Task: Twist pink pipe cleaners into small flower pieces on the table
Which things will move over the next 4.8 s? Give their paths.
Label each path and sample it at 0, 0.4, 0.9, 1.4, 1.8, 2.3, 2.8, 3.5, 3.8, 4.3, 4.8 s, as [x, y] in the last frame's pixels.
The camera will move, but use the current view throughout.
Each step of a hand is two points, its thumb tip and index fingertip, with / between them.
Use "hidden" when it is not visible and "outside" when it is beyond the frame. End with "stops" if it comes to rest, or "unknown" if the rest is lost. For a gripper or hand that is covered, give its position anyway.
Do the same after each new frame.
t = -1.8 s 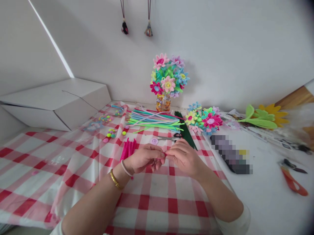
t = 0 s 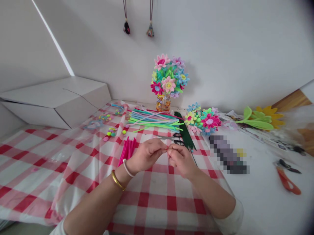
small twisted pink pipe cleaner piece: [168, 149] [165, 148] [169, 149] [165, 144] [165, 146] [164, 151] [164, 145] [164, 144] [164, 145] [166, 142] [164, 145]
left hand: [166, 152]/[169, 153] [165, 148]/[166, 152] [168, 152]/[170, 151] [165, 143]/[164, 146] [165, 145]/[164, 147] [163, 145]/[162, 149] [162, 140]/[163, 146] [163, 140]/[163, 144] [162, 140]/[163, 145] [166, 145]/[166, 145] [166, 148]/[165, 147]
right hand: [169, 151]/[171, 157] [168, 150]/[168, 155] [170, 147]/[172, 156] [170, 144]/[168, 150] [169, 146]/[169, 148] [169, 151]/[169, 152] [169, 148]/[169, 147] [169, 145]/[168, 146] [167, 146]/[166, 148] [170, 145]/[168, 146] [168, 146]/[166, 149]

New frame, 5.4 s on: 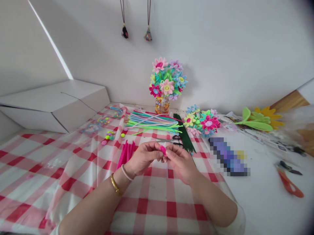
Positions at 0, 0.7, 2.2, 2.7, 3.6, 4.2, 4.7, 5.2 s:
left hand: [164, 153]/[164, 152] [164, 149]/[162, 151] [162, 150]/[162, 152] [161, 145]/[162, 149] [161, 147]/[161, 148] stops
right hand: [168, 150]/[166, 154] [166, 151]/[165, 154] [166, 152]/[166, 154] [168, 149]/[166, 152] [167, 150]/[163, 147] [166, 153]/[165, 159] [166, 151]/[164, 159] [165, 150]/[163, 151]

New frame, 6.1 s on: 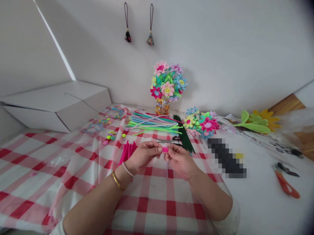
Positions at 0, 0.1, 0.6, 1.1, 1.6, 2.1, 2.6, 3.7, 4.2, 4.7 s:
small twisted pink pipe cleaner piece: [165, 149] [165, 149] [163, 149] [152, 145] [152, 149] [161, 147] stops
left hand: [163, 149]/[162, 150] [162, 148]/[162, 149] [161, 147]/[160, 148] [152, 143]/[152, 145] [153, 146]/[150, 150] [160, 144]/[159, 149] [162, 147]/[161, 150] [162, 145]/[162, 149] [161, 146]/[160, 147] [159, 143]/[160, 148]
right hand: [169, 149]/[169, 152] [169, 149]/[168, 152] [167, 150]/[166, 152] [170, 145]/[168, 145] [168, 148]/[166, 146] [166, 150]/[164, 148] [166, 150]/[163, 150] [167, 149]/[166, 155] [165, 150]/[165, 153] [165, 148]/[163, 151]

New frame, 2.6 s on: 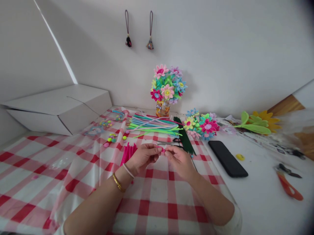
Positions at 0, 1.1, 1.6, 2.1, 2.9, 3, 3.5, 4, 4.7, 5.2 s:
small twisted pink pipe cleaner piece: [163, 151] [164, 149] [163, 150] [162, 148] [151, 145] stops
pink pipe cleaner: hidden hidden hidden hidden hidden hidden hidden [127, 158] [155, 173] [161, 171]
left hand: [163, 149]/[161, 152] [162, 147]/[163, 151] [161, 148]/[161, 149] [160, 145]/[160, 150] [149, 144]/[148, 150] [144, 142]/[143, 146] [132, 154]/[128, 157] [129, 147]/[125, 150] [165, 159]/[160, 161] [167, 166]/[162, 167]
right hand: [167, 152]/[164, 152] [168, 151]/[167, 157] [166, 152]/[165, 155] [165, 150]/[164, 153] [168, 149]/[166, 152] [168, 149]/[166, 152] [169, 149]/[167, 152] [168, 149]/[167, 152] [167, 150]/[166, 152] [171, 147]/[170, 149]

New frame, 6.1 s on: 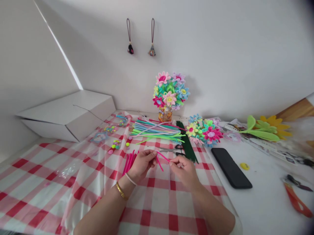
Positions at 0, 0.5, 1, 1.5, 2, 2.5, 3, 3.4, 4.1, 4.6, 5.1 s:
pink pipe cleaner: [159, 157] [160, 160] [162, 164] [164, 167] [164, 171] [164, 170] [165, 175] [166, 171] [163, 163] [163, 166] [165, 167]
left hand: [158, 152]/[157, 157] [157, 151]/[157, 155] [161, 155]/[159, 160] [164, 161]/[164, 162] [167, 166]/[169, 164] [166, 164]/[168, 164] [168, 167]/[168, 170] [168, 168]/[171, 172] [165, 163]/[165, 165] [164, 165]/[165, 168] [166, 169]/[165, 173]
right hand: [171, 163]/[171, 165] [168, 168]/[167, 172] [170, 161]/[168, 169] [165, 168]/[165, 176] [164, 171]/[164, 177] [170, 161]/[168, 160] [168, 164]/[167, 165] [171, 161]/[170, 162] [176, 156]/[175, 151] [169, 165]/[165, 165] [171, 167]/[166, 170]

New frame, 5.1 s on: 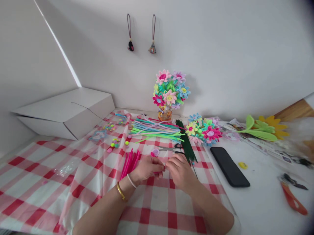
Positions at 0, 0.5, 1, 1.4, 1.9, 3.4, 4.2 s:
pink pipe cleaner: [164, 165] [165, 163] [166, 160] [168, 161] [167, 158] [166, 160] [165, 161]
left hand: [165, 167]/[165, 171] [163, 163]/[164, 166] [165, 161]/[166, 166] [167, 161]/[169, 162] [166, 158]/[166, 159] [167, 161]/[167, 162] [165, 157]/[163, 160]
right hand: [170, 166]/[166, 168] [169, 163]/[168, 166] [170, 161]/[169, 162] [170, 159]/[169, 162] [170, 158]/[169, 160] [167, 164]/[166, 165] [169, 159]/[168, 163]

